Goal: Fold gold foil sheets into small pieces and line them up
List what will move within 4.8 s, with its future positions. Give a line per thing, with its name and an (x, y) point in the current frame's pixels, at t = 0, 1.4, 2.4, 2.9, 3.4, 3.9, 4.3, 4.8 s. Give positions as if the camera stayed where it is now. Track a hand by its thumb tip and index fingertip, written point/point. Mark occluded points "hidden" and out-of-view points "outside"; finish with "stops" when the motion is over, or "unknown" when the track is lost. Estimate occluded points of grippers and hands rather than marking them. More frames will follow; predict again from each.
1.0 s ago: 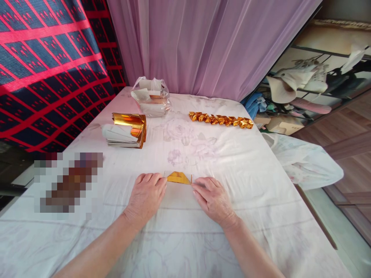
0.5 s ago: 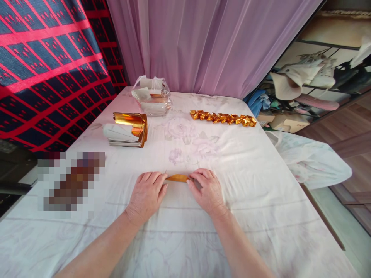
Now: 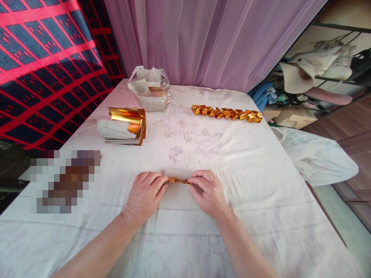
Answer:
small folded gold foil sheet: (177, 181) (178, 176) (180, 174) (177, 174) stops
left hand: (164, 184)/(168, 180) (172, 193)/(177, 180) (172, 193)/(176, 184) (173, 194)/(177, 188) stops
right hand: (191, 183)/(187, 182) (185, 187)/(182, 184) (196, 183)/(184, 179) (187, 187)/(179, 188) (184, 189)/(182, 190) (182, 183)/(183, 186) stops

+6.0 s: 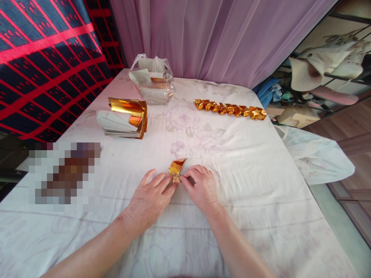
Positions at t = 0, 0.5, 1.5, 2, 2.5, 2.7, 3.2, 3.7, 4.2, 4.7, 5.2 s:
small folded gold foil sheet: (178, 170) (178, 170) (178, 170) (178, 170) (178, 170) (178, 170) (182, 171) (183, 171) (173, 170) (172, 171) (169, 175)
left hand: (171, 191)/(178, 185) (170, 190)/(177, 185) (172, 189)/(177, 184) (171, 190)/(176, 186) (170, 190)/(175, 187) (170, 190)/(175, 187) (171, 189)/(178, 181) (170, 186)/(174, 176) (171, 186)/(175, 179) (165, 185)/(171, 185) (172, 194)/(177, 189)
right hand: (182, 175)/(184, 180) (182, 176)/(184, 178) (182, 178)/(183, 177) (188, 177)/(185, 178) (181, 178)/(183, 177) (189, 176)/(185, 176) (204, 172)/(195, 165) (199, 172)/(191, 168) (185, 184)/(176, 183) (185, 181)/(180, 183) (182, 184)/(178, 186)

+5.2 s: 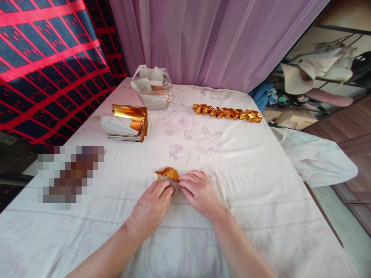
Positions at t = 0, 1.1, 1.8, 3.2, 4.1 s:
right hand: (181, 185)/(177, 186) (184, 184)/(180, 185) (189, 189)/(180, 188) (186, 193)/(177, 187) (186, 193)/(178, 187)

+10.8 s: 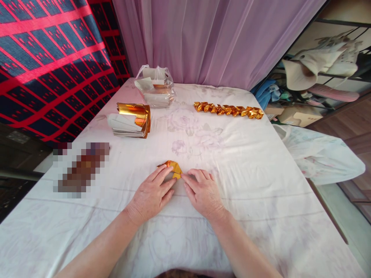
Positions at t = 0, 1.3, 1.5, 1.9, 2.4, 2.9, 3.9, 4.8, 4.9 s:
small folded gold foil sheet: (172, 169) (171, 169) (171, 170) (172, 170) (172, 169) (173, 169) (173, 175) stops
left hand: (172, 189)/(176, 179) (159, 182)/(164, 174) (161, 181)/(165, 175) (164, 181)/(165, 175) (164, 180)/(165, 174) (161, 179)/(166, 174) (162, 183)/(168, 172) (166, 183)/(168, 182) (166, 183)/(168, 182)

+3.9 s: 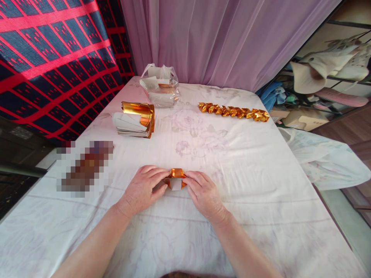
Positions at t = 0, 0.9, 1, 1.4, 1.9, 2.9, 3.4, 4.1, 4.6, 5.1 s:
left hand: (165, 184)/(171, 173) (170, 185)/(172, 183) (169, 184)/(171, 183) (169, 183)/(174, 184) (170, 180)/(171, 180) (167, 178)/(168, 178) (179, 193)/(183, 180) (178, 200)/(179, 176) stops
right hand: (188, 183)/(179, 181) (187, 184)/(182, 183) (188, 184)/(183, 183) (189, 182)/(185, 183) (188, 180)/(186, 181) (189, 176)/(187, 178) (189, 175)/(187, 178) (188, 183)/(182, 174) (181, 183)/(180, 170) (182, 189)/(181, 174)

